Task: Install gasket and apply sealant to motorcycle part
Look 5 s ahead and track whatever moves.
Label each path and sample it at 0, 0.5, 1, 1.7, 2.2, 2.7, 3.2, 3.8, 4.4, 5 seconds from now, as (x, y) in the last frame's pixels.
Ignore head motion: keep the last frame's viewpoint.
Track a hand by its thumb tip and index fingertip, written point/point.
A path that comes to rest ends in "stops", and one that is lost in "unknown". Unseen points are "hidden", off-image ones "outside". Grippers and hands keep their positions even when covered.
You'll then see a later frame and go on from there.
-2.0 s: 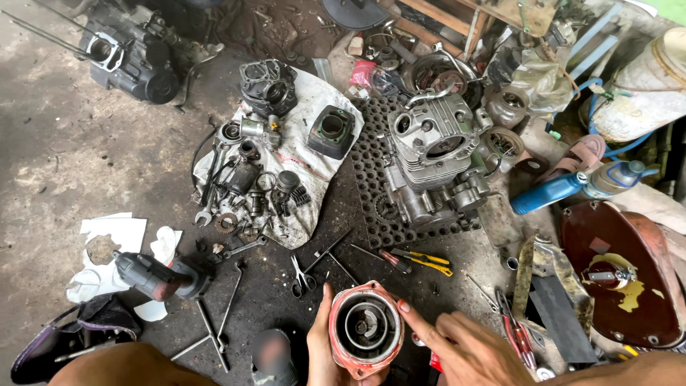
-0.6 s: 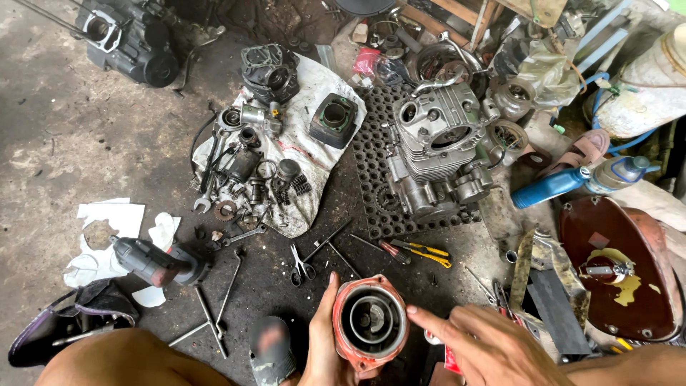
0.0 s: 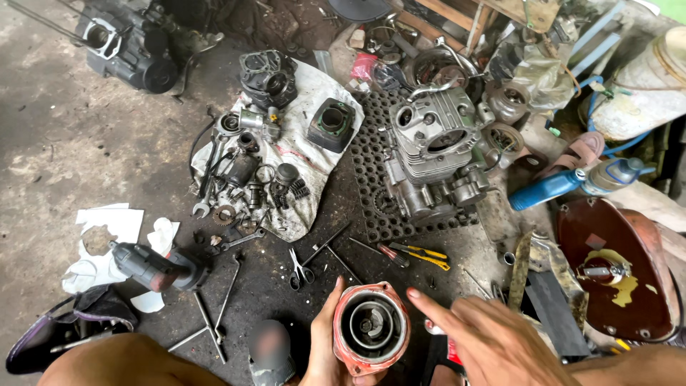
round metal cover with red-coated rim: (371, 326) (364, 316) (362, 311) (359, 311) (372, 324) (375, 326) (372, 319) (369, 313) (363, 307) (365, 306)
red sealant tube: (449, 345) (425, 364) (446, 362) (446, 365) (434, 362) (434, 355) (435, 366) (427, 366) (417, 372) (416, 379)
left hand: (342, 277)/(395, 294) (326, 277)/(379, 278) (321, 277)/(374, 278) (323, 277)/(370, 277) (341, 282)/(387, 287) (345, 280)/(392, 291) (334, 282)/(385, 286) (322, 287)/(376, 279) (312, 294)/(361, 278) (317, 309)/(349, 282)
right hand: (442, 351)/(414, 292) (426, 373)/(407, 324) (454, 356)/(442, 316) (455, 362)/(444, 333) (433, 352)/(409, 297) (432, 344)/(404, 291) (441, 358)/(408, 304) (439, 353)/(411, 315) (431, 355)/(401, 324) (425, 370)/(396, 339)

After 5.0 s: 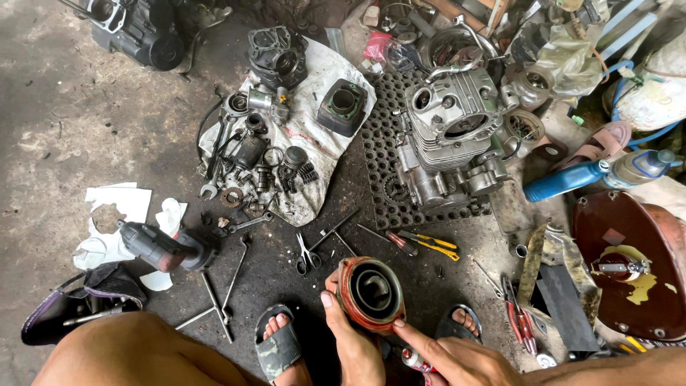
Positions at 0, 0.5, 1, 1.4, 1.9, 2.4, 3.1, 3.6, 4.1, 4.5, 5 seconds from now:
round metal cover with red-coated rim: (371, 293) (365, 287) (373, 296) (378, 284) (374, 317) (364, 306) stops
red sealant tube: (422, 368) (420, 365) (410, 374) (445, 361) (444, 303) (459, 316) (476, 348) (458, 334) (441, 325) (446, 321) (437, 326)
left hand: (323, 294)/(356, 268) (339, 305)/(341, 276) (359, 329)/(344, 289) (347, 290)/(358, 260) (356, 298)/(369, 310) (352, 292)/(344, 300) (379, 289)/(383, 296) (335, 287)/(331, 290) (318, 248)/(333, 226) (309, 240)/(327, 227) (449, 288)/(450, 282)
right hand: (431, 359)/(403, 327) (429, 370)/(403, 316) outside/(400, 335) (447, 369)/(438, 286) (445, 302)/(473, 244) (460, 313)/(481, 273) (476, 344)/(492, 307) (465, 332)/(502, 283) (444, 320)/(470, 271) (448, 316)/(489, 268) (439, 324)/(485, 285)

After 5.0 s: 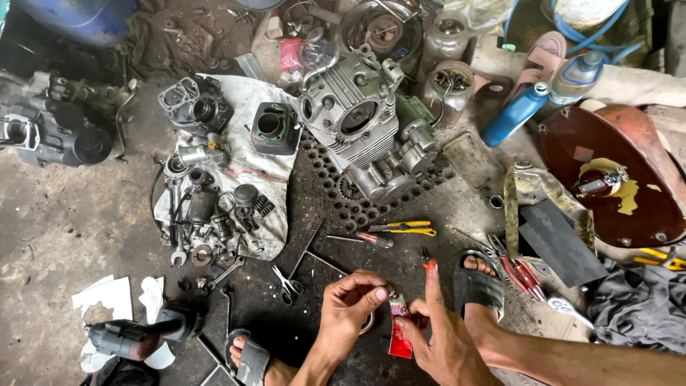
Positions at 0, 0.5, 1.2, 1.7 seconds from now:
red sealant tube: (401, 327) (412, 340) (414, 345) (411, 337)
small tube cap: (389, 289) (400, 304) (406, 299) (408, 293)
left hand: (386, 292)/(386, 285) (402, 309)/(401, 301) (405, 297)/(405, 266) (408, 290)/(423, 268)
right hand: (404, 322)/(435, 268) (411, 332)/(437, 274) (414, 338)/(449, 252) (413, 330)/(452, 246)

